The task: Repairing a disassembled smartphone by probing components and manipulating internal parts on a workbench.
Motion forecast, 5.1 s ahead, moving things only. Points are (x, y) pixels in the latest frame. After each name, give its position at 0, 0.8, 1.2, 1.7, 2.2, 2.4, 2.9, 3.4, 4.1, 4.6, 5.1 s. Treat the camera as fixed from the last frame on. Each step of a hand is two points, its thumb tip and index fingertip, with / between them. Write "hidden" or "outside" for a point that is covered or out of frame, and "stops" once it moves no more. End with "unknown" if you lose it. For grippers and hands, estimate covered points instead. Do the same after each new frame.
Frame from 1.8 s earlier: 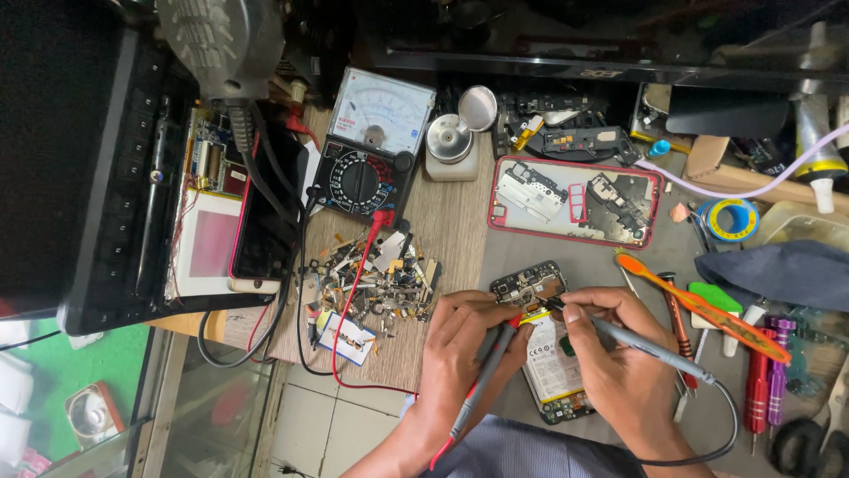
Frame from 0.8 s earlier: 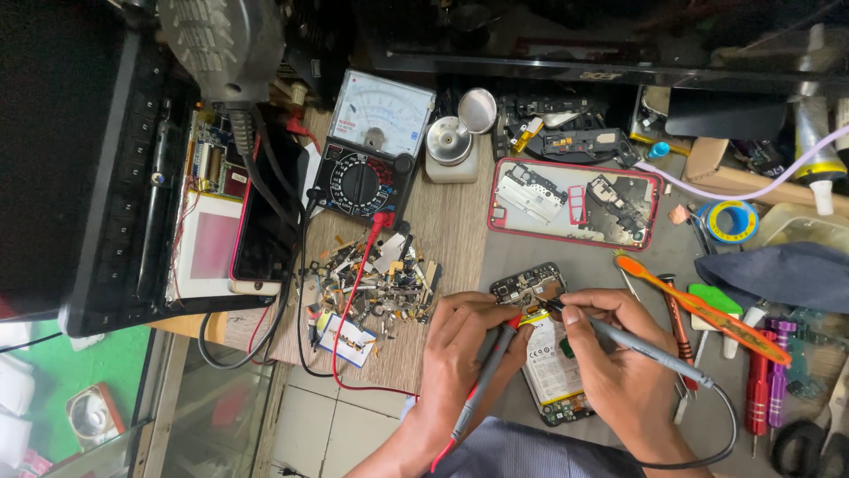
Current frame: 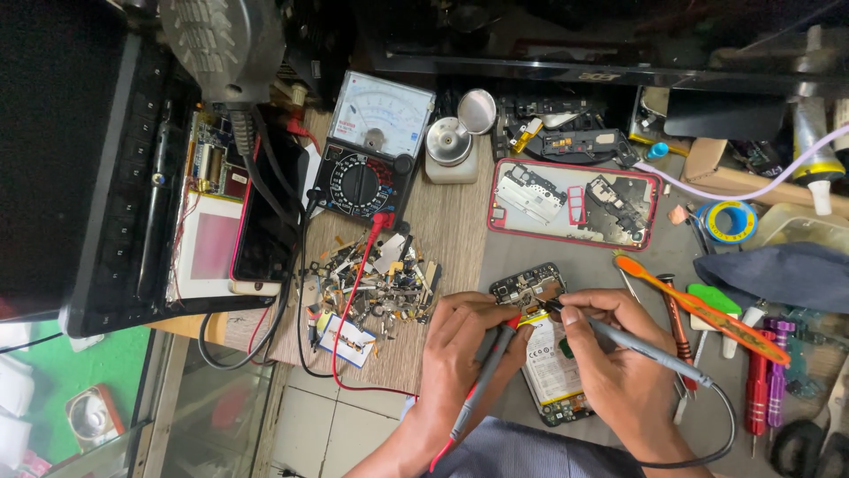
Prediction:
left hand: (528, 326)/(517, 313) (522, 330)/(515, 324) (523, 329)/(515, 321) (524, 329)/(514, 321) stops

